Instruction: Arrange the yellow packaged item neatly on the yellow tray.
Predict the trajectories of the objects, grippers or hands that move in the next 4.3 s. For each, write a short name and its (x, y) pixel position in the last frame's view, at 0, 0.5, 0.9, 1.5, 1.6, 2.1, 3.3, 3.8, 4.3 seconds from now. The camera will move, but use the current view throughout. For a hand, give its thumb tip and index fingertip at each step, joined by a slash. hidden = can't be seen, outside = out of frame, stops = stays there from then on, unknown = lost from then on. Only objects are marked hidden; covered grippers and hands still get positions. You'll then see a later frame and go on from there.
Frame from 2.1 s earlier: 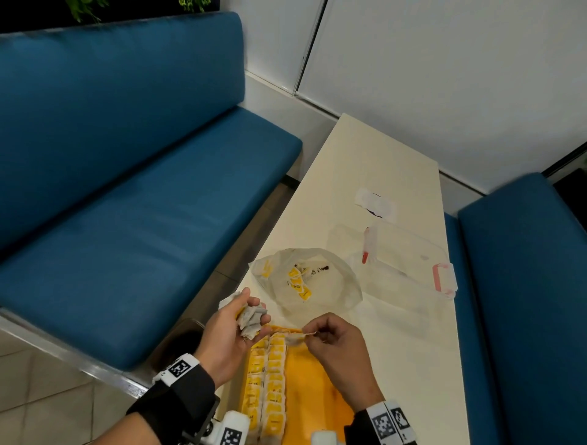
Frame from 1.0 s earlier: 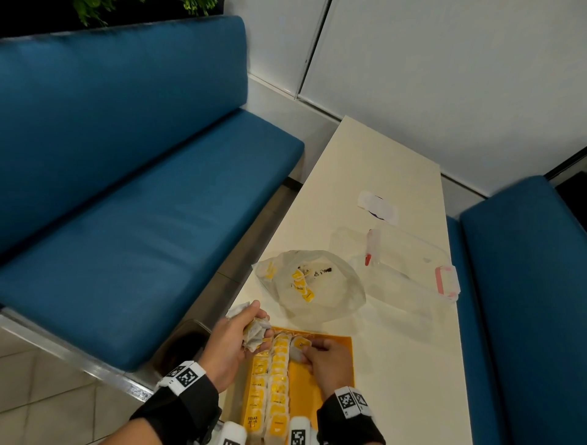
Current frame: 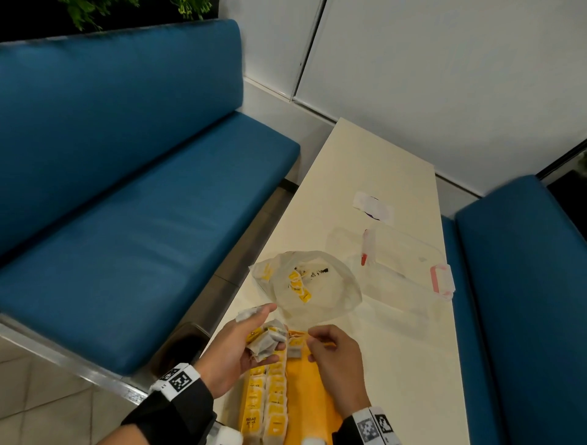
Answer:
bunch of yellow-tagged tea bags: (266, 339) (268, 358) (263, 350) (269, 339) (269, 341) (246, 324) (252, 322) (261, 336) (245, 330)
yellow-tagged tea bag: hidden hidden (293, 338) (292, 344) (294, 347) (306, 368) (297, 351) stops
left hand: (267, 308)/(279, 304) (280, 325)/(292, 316) (279, 332)/(285, 330) (288, 350)/(289, 345) (288, 352)/(285, 351) (262, 328)/(262, 316) (260, 300)/(271, 301) (274, 309)/(286, 309) (262, 308)/(269, 305)
right hand: (312, 340)/(309, 334) (283, 349)/(282, 338) (296, 342)/(294, 320) (290, 347)/(296, 345) (294, 345)/(300, 344) (312, 367)/(311, 365) (302, 336)/(300, 332) (278, 338)/(270, 317) (296, 334)/(297, 330)

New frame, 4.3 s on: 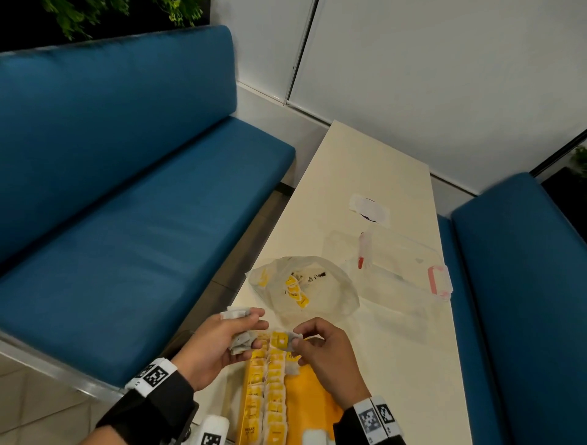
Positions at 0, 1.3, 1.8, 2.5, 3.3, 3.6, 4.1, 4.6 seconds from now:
bunch of yellow-tagged tea bags: (241, 339) (266, 346) (271, 341) (248, 341) (245, 334) (251, 323) (266, 327) (264, 326)
yellow-tagged tea bag: (283, 340) (289, 346) (296, 341) (299, 371) (292, 367) stops
left hand: (258, 316)/(266, 313) (283, 355)/(289, 334) (290, 349)/(293, 340) (258, 341)/(257, 323) (261, 334)/(261, 321) (260, 299)/(270, 304) (266, 300)/(280, 307) (270, 312)/(282, 312)
right hand: (294, 341)/(295, 338) (295, 352)/(299, 347) (301, 346)/(297, 342) (304, 368)/(303, 368) (298, 359)/(302, 360) (299, 338)/(299, 335) (275, 347)/(280, 336) (273, 333)/(286, 339)

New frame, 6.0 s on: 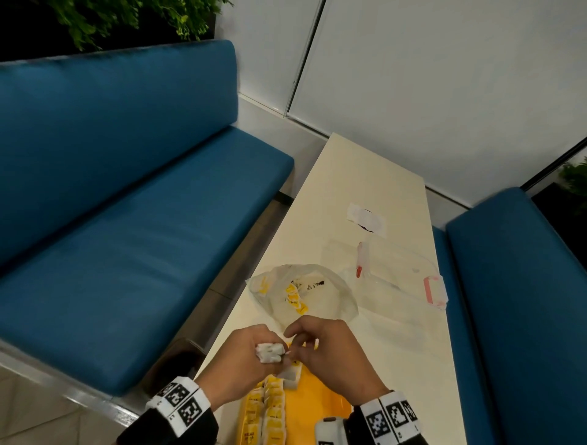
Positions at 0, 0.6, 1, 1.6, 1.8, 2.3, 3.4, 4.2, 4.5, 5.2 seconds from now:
bunch of yellow-tagged tea bags: (270, 352) (248, 338) (244, 354) (244, 353) (239, 343) (255, 340) (245, 335) (241, 351) stops
yellow-tagged tea bag: (287, 356) (305, 368) (295, 389) (290, 382) (290, 381) (292, 380) (292, 380) (292, 380) hidden hidden
yellow-tagged tea bag: hidden hidden hidden hidden hidden hidden (287, 336) (290, 397) (291, 393) (288, 388)
left hand: (290, 363)/(288, 357) (269, 339)/(270, 331) (259, 355)/(255, 334) (258, 355)/(256, 333) (257, 343)/(256, 329) (261, 313)/(280, 311) (269, 332)/(274, 329) (258, 351)/(256, 330) (257, 354)/(252, 332) (257, 352)/(259, 331)
right hand: (294, 348)/(286, 337) (308, 357)/(308, 358) (298, 387)/(299, 383) (288, 383)/(295, 373) (288, 377)/(298, 368) (274, 345)/(274, 332) (291, 335)/(296, 334) (295, 395)/(301, 393) (294, 387)/(298, 386) (282, 391)/(289, 388)

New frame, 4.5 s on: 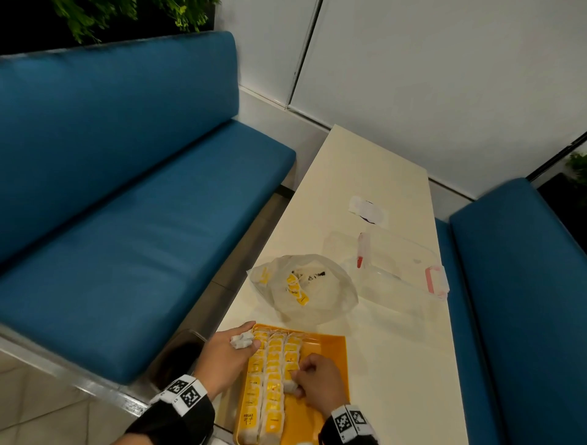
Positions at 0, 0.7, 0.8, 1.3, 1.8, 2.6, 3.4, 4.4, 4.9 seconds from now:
bunch of yellow-tagged tea bags: (242, 340) (242, 338) (241, 338) (247, 328) (249, 322) (256, 324) (246, 324) (254, 331) (268, 316)
yellow-tagged tea bag: hidden hidden hidden (253, 337) (258, 339) (279, 340) (296, 362) (292, 379) (292, 379)
left hand: (258, 342)/(253, 320) (258, 340)/(260, 319) (259, 336)/(259, 318) (253, 297)/(268, 305) (254, 293)/(274, 299) (278, 333)/(282, 327) (264, 324)/(271, 329) (272, 317)/(279, 327) (262, 292)/(287, 301)
right hand: (295, 374)/(298, 374) (283, 378)/(289, 375) (284, 375)/(288, 371) (261, 335)/(260, 326) (259, 342)/(256, 324) (282, 340)/(284, 329) (304, 357)/(307, 358) (293, 356)/(300, 351) (261, 327)/(269, 330)

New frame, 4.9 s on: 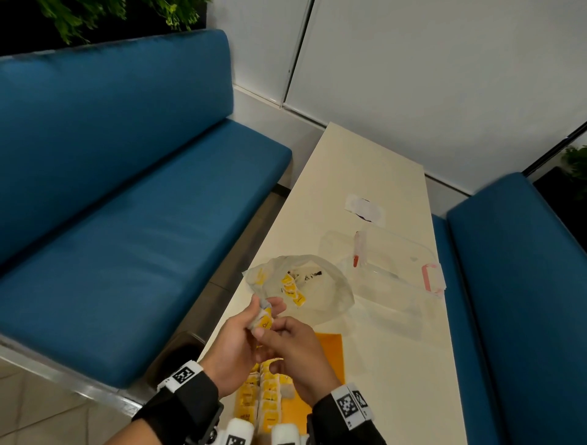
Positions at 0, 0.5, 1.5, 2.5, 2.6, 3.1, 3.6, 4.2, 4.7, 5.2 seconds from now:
bunch of yellow-tagged tea bags: (263, 318) (270, 327) (266, 324) (259, 322) (259, 322) (261, 323) (266, 334) (268, 330) stops
yellow-tagged tea bag: hidden hidden (287, 328) (296, 397) (291, 396) (289, 391) (290, 392) (290, 392) (290, 392) hidden
yellow-tagged tea bag: hidden hidden hidden hidden hidden hidden hidden hidden (295, 343) (297, 399)
left hand: (256, 295)/(283, 303) (266, 305)/(289, 308) (285, 338)/(284, 324) (270, 324)/(273, 329) (271, 324)/(273, 329) (272, 326)/(274, 330) (261, 315)/(283, 334) (281, 338)/(283, 327) (271, 328)/(274, 329) (271, 330)/(273, 336)
right hand: (255, 330)/(264, 332) (274, 332)/(281, 321) (294, 331)/(297, 326) (301, 385)/(302, 384) (297, 387)/(298, 385) (290, 379)/(293, 379) (289, 341)/(291, 333) (281, 340)/(285, 336) (299, 340)/(304, 340) (302, 390)/(303, 388)

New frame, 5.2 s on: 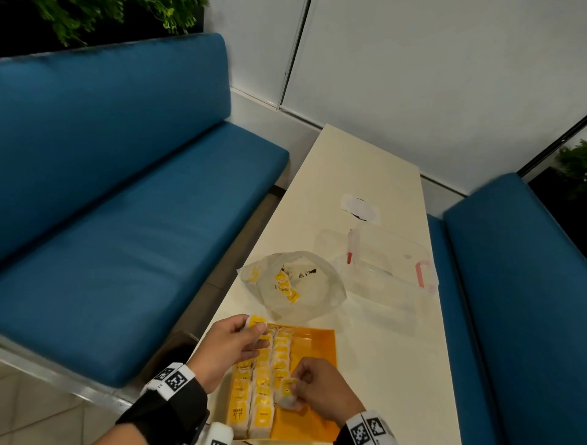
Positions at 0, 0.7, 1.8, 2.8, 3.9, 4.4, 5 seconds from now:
bunch of yellow-tagged tea bags: (257, 322) (259, 322) (274, 336) (288, 395) (281, 401) stops
translucent plastic bag: (293, 285) (293, 285) (293, 285) (293, 285) (293, 285) (284, 283) (276, 280)
left hand: (263, 324)/(266, 330) (267, 325)/(264, 330) (285, 349)/(283, 344) (249, 335)/(246, 316) (261, 312)/(261, 299) (271, 281)/(278, 267) (282, 305)/(273, 302)
right hand: (294, 384)/(295, 382) (283, 390)/(293, 386) (284, 336)/(285, 337) (294, 392)/(296, 390) (309, 340)/(323, 339) (321, 286)/(317, 285) (305, 289)/(303, 291)

